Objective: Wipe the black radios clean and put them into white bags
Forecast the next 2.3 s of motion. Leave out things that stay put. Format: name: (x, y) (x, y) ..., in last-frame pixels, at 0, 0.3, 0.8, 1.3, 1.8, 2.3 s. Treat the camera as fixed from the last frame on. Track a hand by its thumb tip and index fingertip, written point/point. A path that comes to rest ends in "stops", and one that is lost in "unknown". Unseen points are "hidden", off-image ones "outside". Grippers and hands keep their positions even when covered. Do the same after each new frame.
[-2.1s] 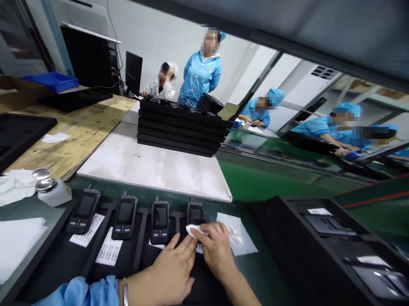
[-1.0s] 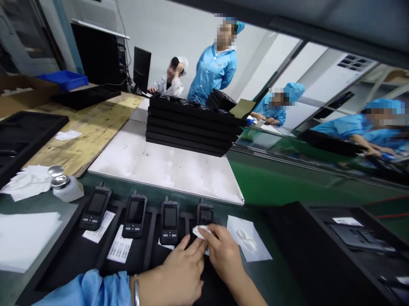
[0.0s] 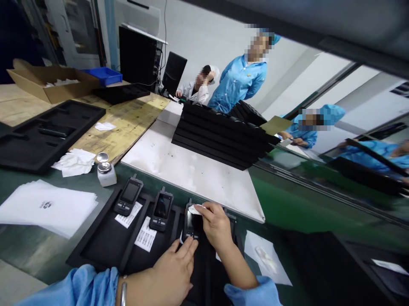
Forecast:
white wiping cloth: (195, 209) (187, 221) (161, 198) (144, 208) (126, 187) (149, 197)
left hand: (197, 287)/(196, 256) (188, 280)/(191, 254) (161, 262)/(162, 236) (137, 244)/(140, 225) (129, 239)/(132, 218) (124, 235)/(132, 217)
right hand: (204, 222)/(192, 218) (195, 222)/(184, 217) (169, 211)/(159, 209) (154, 201)/(144, 199) (133, 197)/(125, 194) (165, 204)/(156, 198)

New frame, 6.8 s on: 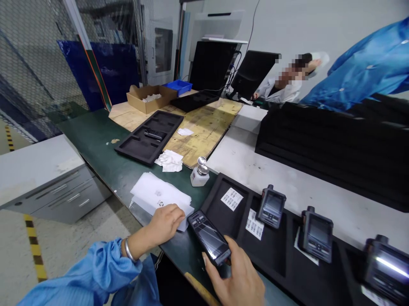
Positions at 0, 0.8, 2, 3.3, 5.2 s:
black radio: (209, 238) (220, 244) (209, 250) (189, 219) hidden
black radio: (272, 207) (272, 207) (272, 207) (272, 207) (241, 273)
white translucent bag: (161, 208) (162, 211) (169, 227) (188, 225) (226, 197)
left hand: (183, 216)/(184, 219) (184, 227)/(186, 224) (199, 245)/(201, 242) (207, 240)/(193, 193) (193, 233)/(194, 236)
right hand: (208, 254)/(224, 237) (220, 261)/(235, 245) (205, 255)/(211, 233) (217, 211)/(214, 219) (237, 281)/(255, 270)

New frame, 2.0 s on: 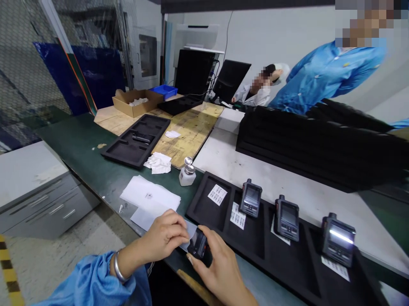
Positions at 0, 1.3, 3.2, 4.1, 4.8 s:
black radio: (197, 244) (178, 217) hidden hidden hidden
black radio: (251, 199) (251, 199) (227, 262) (223, 273) (218, 242)
white translucent bag: (160, 226) (177, 222) (212, 194) stops
white translucent bag: hidden hidden (164, 220) (187, 236) (221, 244)
left hand: (188, 240)/(190, 237) (195, 235)/(181, 192) (183, 231)/(185, 234) (214, 266)/(218, 272) (228, 255)/(225, 217)
right hand: (194, 250)/(199, 227) (201, 205)/(199, 213) (224, 270)/(238, 257) (214, 273)/(223, 249) (239, 264)/(236, 234)

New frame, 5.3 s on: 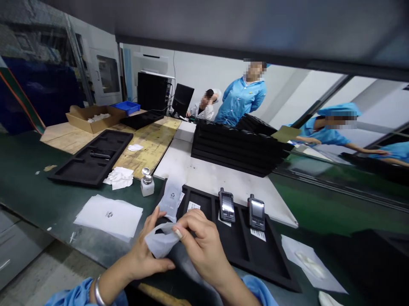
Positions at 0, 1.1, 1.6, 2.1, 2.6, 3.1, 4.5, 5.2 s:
black radio: (227, 207) (227, 207) (216, 232) (200, 274) (184, 290) (194, 282) hidden hidden
white translucent bag: (166, 242) (199, 208) stops
white translucent bag: hidden (118, 215) (114, 217) (136, 249) (140, 254) (156, 252) (223, 217) (233, 222)
left hand: (173, 265)/(157, 209) (131, 213)/(133, 217) (135, 220)/(135, 223) (159, 256)/(158, 265) (164, 260)/(166, 265) (189, 291)/(188, 277) (238, 224)/(220, 193) (164, 212)/(165, 210)
right hand: (176, 226)/(176, 237) (234, 198)/(224, 198) unknown

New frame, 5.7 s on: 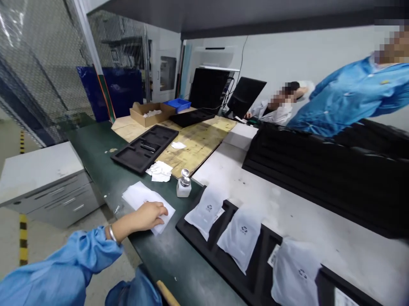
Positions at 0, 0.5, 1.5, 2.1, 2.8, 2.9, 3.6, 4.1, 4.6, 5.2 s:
black radio: hidden hidden outside outside (204, 284) (206, 286) (206, 269) (205, 270) (202, 261) (215, 248)
white translucent bag: (150, 205) (158, 241) (170, 247) (171, 252) (178, 256) (182, 257) (192, 258) (192, 255) (194, 257) (228, 264)
left hand: (163, 219)/(166, 217) (179, 256)/(178, 261) (194, 270)/(192, 271) (194, 267)/(192, 270) (181, 295)/(204, 251) (185, 287)/(209, 252) (215, 289)/(211, 236) (212, 284)/(210, 236) (210, 275)/(208, 232) (215, 277)/(211, 222)

